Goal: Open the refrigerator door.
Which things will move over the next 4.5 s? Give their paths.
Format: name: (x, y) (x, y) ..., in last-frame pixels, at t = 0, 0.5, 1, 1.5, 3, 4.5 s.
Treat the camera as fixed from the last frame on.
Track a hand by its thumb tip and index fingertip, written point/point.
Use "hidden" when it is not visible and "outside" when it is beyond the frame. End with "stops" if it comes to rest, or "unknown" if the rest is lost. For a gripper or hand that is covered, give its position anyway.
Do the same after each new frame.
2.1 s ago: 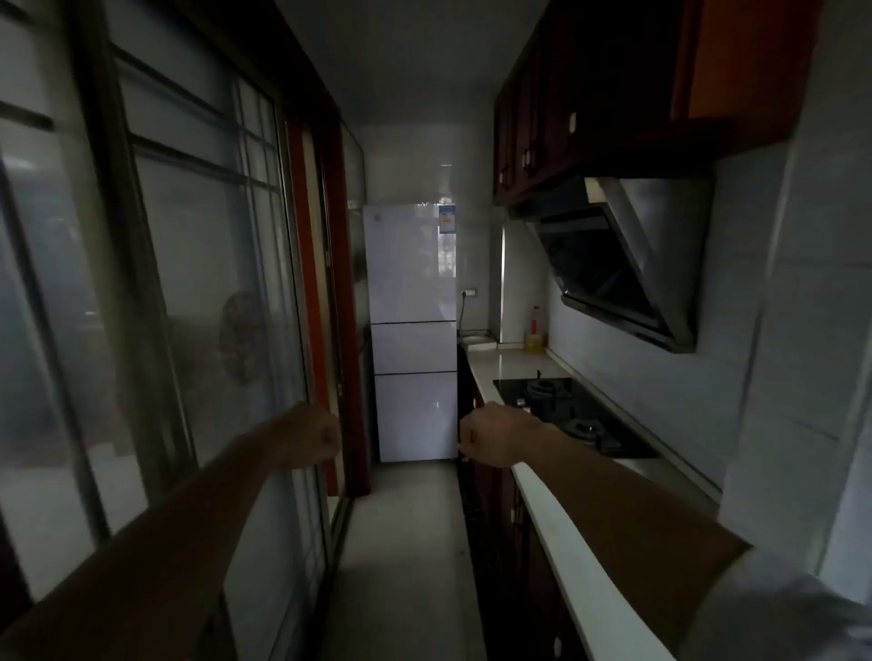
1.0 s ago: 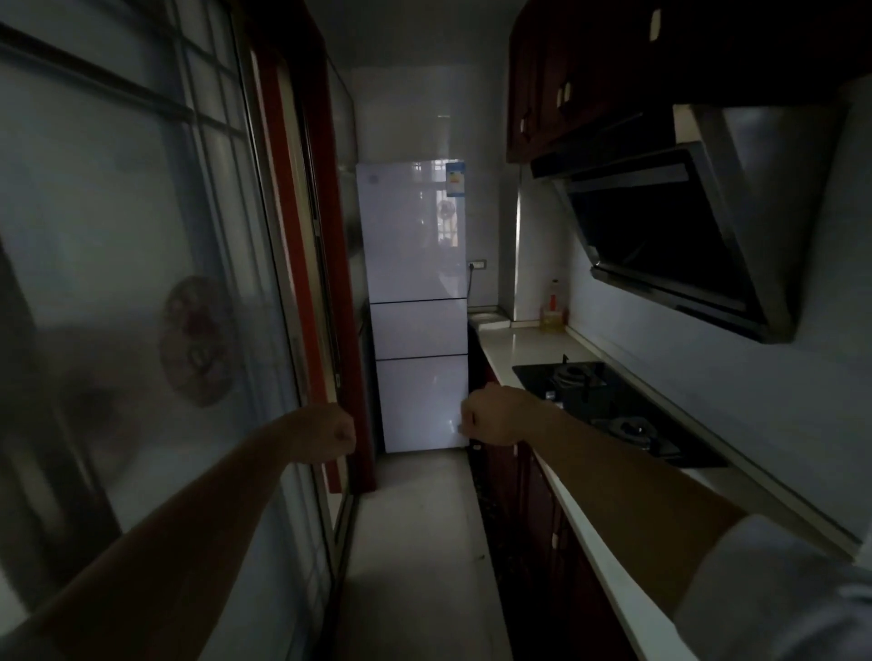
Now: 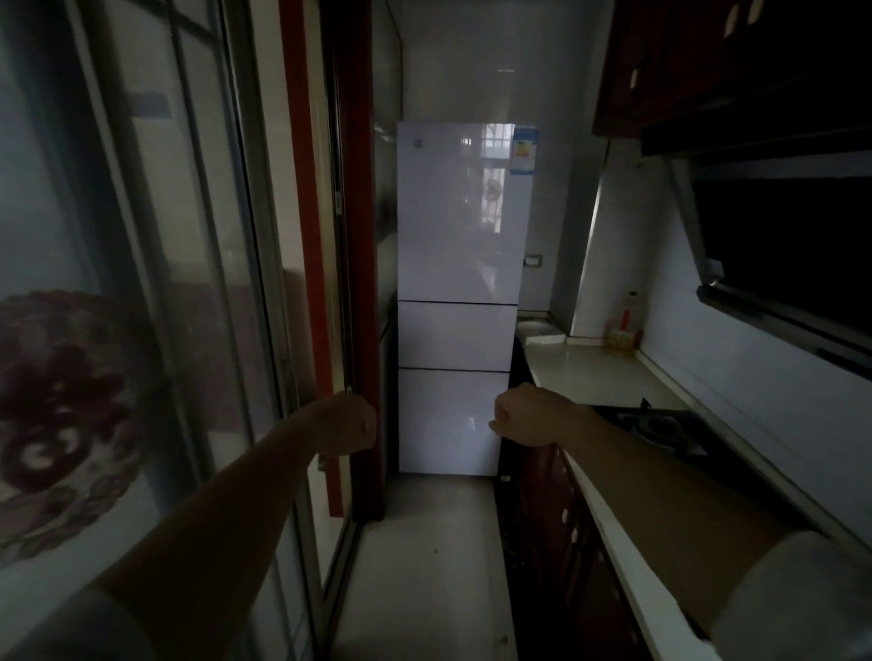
left hand: (369, 434)/(365, 437) (383, 376)/(381, 375) (403, 322)/(401, 321) (415, 291)/(413, 291) (415, 253)/(398, 239) (419, 256)/(398, 247)
right hand: (491, 422)/(508, 429) (455, 366)/(470, 370) (453, 310)/(464, 315) (454, 279)/(464, 283) (406, 233)/(404, 232) (398, 234)/(400, 231)

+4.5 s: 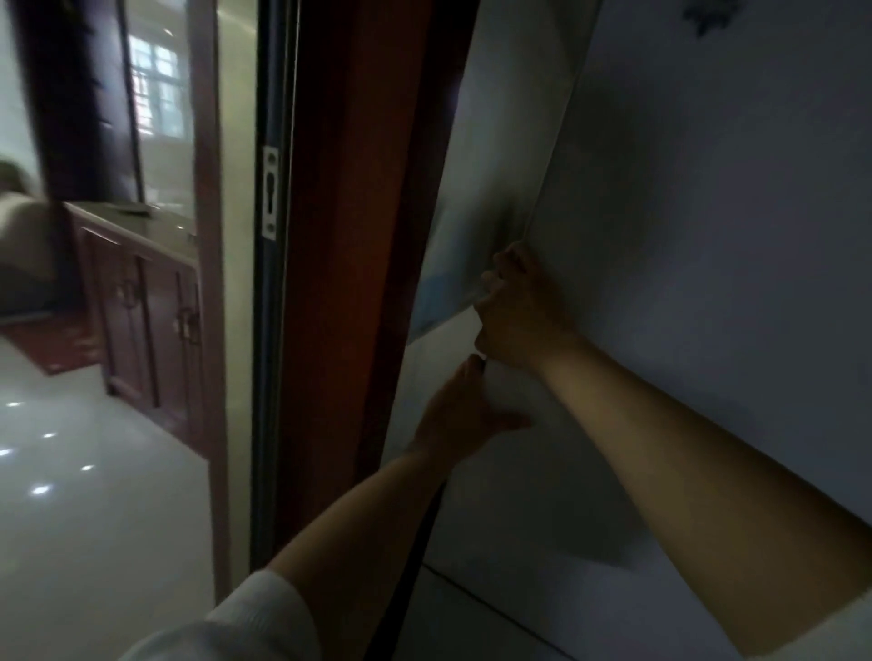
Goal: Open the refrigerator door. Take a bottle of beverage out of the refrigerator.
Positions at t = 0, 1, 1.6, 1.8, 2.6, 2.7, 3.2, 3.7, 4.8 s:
white upper refrigerator door: (695, 327) outside outside outside outside outside outside outside outside
left hand: (535, 420)/(484, 361) outside/(636, 636) outside unknown
right hand: (489, 336)/(502, 327) (650, 602)/(682, 556) outside unknown

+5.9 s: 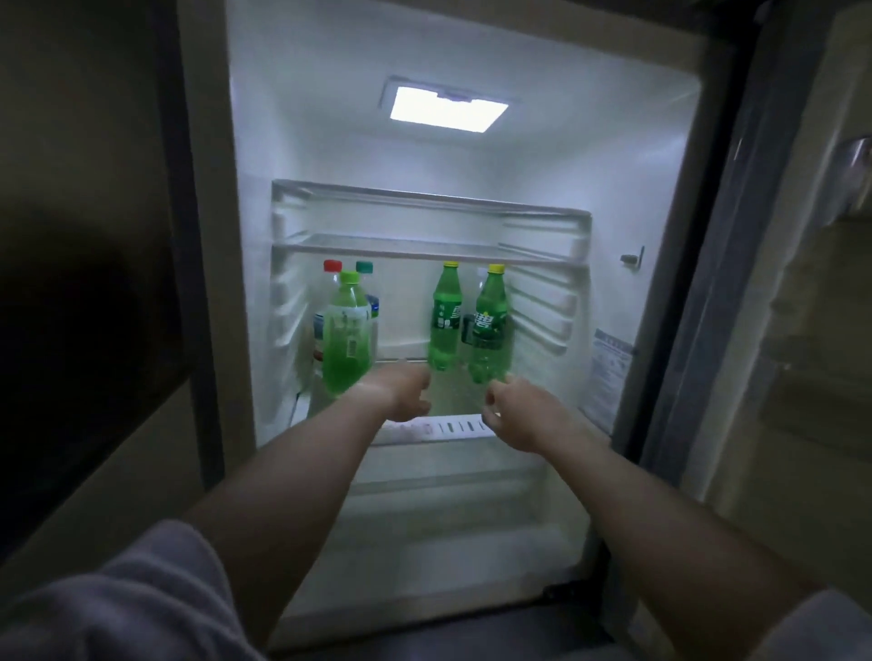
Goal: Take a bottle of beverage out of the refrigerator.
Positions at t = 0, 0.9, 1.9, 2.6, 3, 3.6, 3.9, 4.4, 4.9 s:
green soda bottle with yellow cap: (488, 327) (491, 327) (445, 343) (419, 408) (463, 487) outside hidden hidden hidden
left hand: (429, 402)/(424, 388) (512, 325)/(483, 308) (468, 317)/(459, 321) (444, 384)/(440, 392) (513, 481)/(484, 454) outside unknown
right hand: (485, 404)/(494, 400) (494, 371)/(498, 375) (464, 366)/(466, 342) (443, 443)/(447, 408) (492, 546)/(496, 511) outside unknown

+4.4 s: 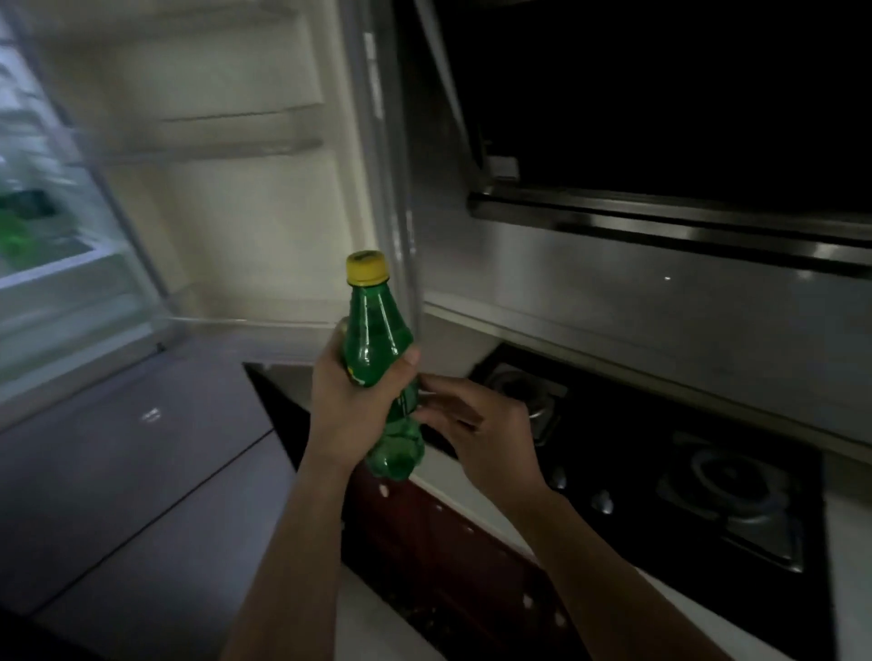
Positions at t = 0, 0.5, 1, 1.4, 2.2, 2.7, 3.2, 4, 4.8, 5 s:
green soda bottle with yellow cap: (381, 368) (758, 416) outside outside outside outside outside outside outside outside
left hand: (418, 350)/(395, 340) (817, 404)/(762, 396) outside outside outside unknown
right hand: (424, 416)/(423, 381) (776, 478)/(794, 428) outside outside outside outside outside outside outside outside

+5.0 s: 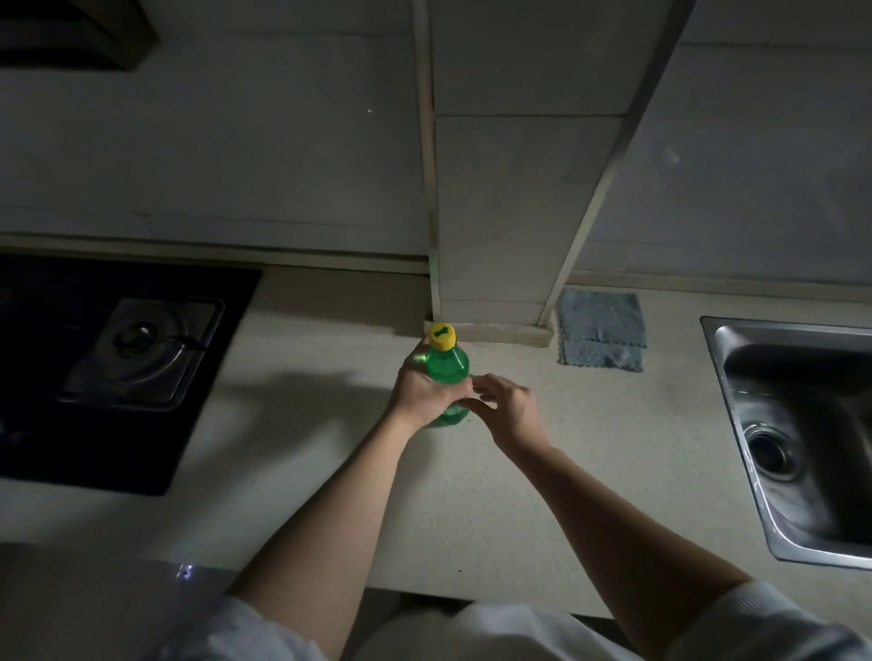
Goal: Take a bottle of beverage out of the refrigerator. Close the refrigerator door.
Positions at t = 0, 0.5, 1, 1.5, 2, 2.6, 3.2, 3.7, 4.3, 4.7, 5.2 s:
left hand: (473, 386)/(459, 358) (485, 397)/(461, 372) (355, 488)/(346, 478) outside outside unknown
right hand: (460, 405)/(466, 383) (466, 411)/(471, 381) (449, 471)/(446, 449) (233, 468)/(235, 443) outside outside outside outside outside outside unknown

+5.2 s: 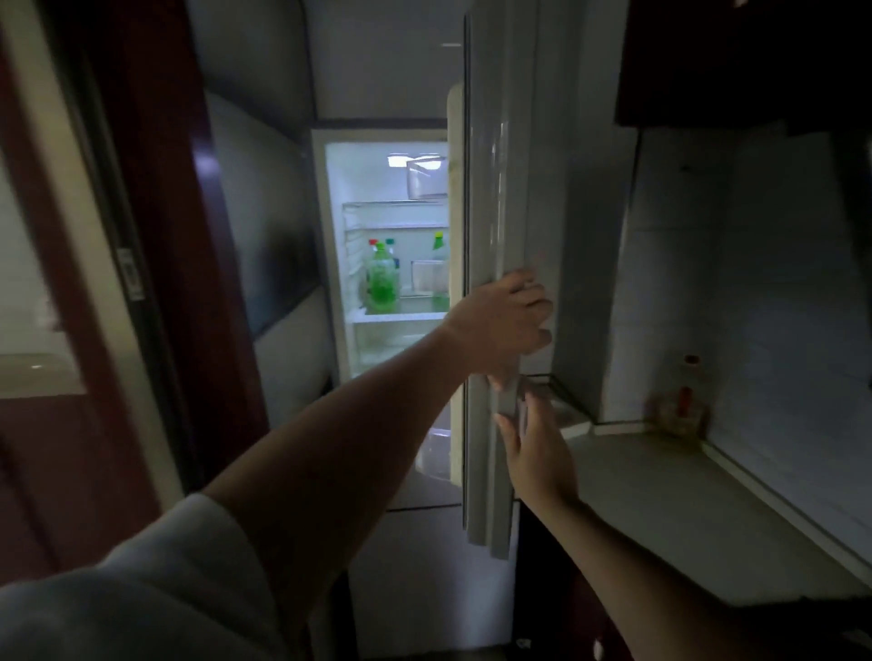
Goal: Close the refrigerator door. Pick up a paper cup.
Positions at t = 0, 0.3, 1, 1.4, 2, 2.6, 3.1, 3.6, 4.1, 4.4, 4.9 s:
white upper refrigerator door: (497, 266) (458, 258) (433, 262) (427, 252) (433, 255) (431, 258) (417, 239) (417, 239) hidden hidden hidden
left hand: (496, 370)/(516, 344) (399, 374)/(424, 321) (349, 265)/(364, 232) (334, 236)/(339, 202) (347, 243)/(345, 212) (356, 245)/(345, 215) (451, 357)/(447, 360) (583, 485)/(584, 486) outside outside unknown
right hand: (499, 414)/(518, 386) (405, 396)/(435, 344) (328, 367)/(339, 308) (340, 332)/(334, 285) (352, 305)/(341, 277) (357, 298)/(348, 282) (503, 374)/(511, 367) (648, 549)/(673, 565) outside unknown

